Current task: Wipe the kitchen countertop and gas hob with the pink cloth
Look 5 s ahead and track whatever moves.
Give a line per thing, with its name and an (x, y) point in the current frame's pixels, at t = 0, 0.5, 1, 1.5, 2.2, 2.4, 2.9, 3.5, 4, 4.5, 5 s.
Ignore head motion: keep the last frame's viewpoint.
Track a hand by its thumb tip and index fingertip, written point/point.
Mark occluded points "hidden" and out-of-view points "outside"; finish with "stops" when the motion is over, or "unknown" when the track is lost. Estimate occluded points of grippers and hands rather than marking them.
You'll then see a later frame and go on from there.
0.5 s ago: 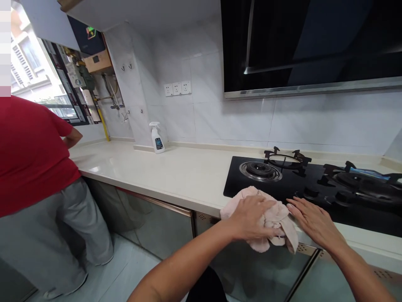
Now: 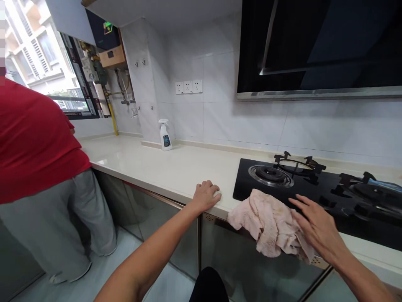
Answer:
pink cloth: (270, 224) (261, 224) (242, 219) (180, 200) (261, 227) (294, 221) (233, 200) (296, 204) (232, 197) (248, 213) (296, 222)
left hand: (218, 195)/(217, 191) (189, 181)/(188, 182) (185, 174)/(186, 177) (180, 170)/(182, 178) (183, 176)/(182, 179) (184, 176)/(183, 179) (182, 176)/(182, 178) (182, 177)/(182, 178) (182, 177)/(182, 178) (180, 175)/(181, 178) (196, 181)/(196, 181)
right hand: (293, 214)/(287, 202) (272, 221)/(261, 208) (241, 227)/(232, 207) (172, 196)/(174, 183) (276, 224)/(268, 216) (305, 210)/(302, 207) (231, 187)/(230, 182) (304, 199)/(301, 197) (232, 190)/(233, 186) (263, 209)/(257, 204) (310, 217)/(306, 215)

